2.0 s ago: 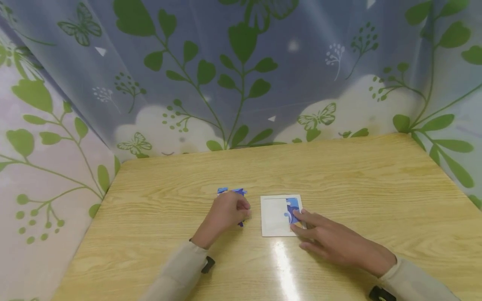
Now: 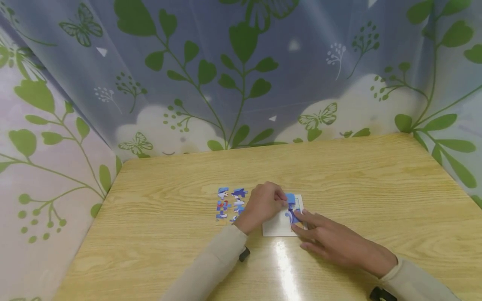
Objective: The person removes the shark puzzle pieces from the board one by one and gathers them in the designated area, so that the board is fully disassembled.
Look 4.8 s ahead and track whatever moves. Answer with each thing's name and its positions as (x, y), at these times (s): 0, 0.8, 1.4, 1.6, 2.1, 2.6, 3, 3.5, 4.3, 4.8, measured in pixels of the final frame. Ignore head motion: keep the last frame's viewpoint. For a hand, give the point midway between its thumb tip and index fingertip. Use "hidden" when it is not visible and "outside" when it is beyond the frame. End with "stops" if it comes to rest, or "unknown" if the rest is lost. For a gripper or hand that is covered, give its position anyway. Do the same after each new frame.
light blue corner puzzle piece: (290, 199) (262, 195) (255, 193) stops
left hand: (284, 201) (258, 197) (252, 194) (252, 193) (255, 194) (276, 206) (285, 212) (284, 212) (285, 210) (282, 209)

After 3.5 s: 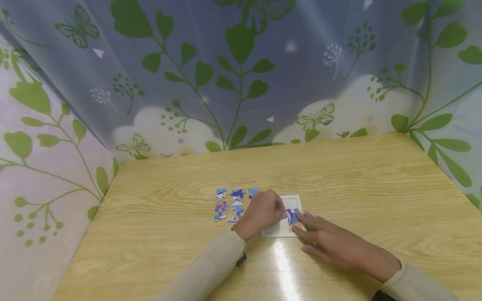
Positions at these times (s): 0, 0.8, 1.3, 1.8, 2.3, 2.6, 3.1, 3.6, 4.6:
dark blue and white puzzle piece: (292, 215) (293, 215) (290, 213) (274, 208) (260, 206) (255, 208) stops
left hand: (282, 213) (283, 211) (280, 209) (265, 204) (254, 204) (247, 206) (245, 204) (248, 204) (282, 217)

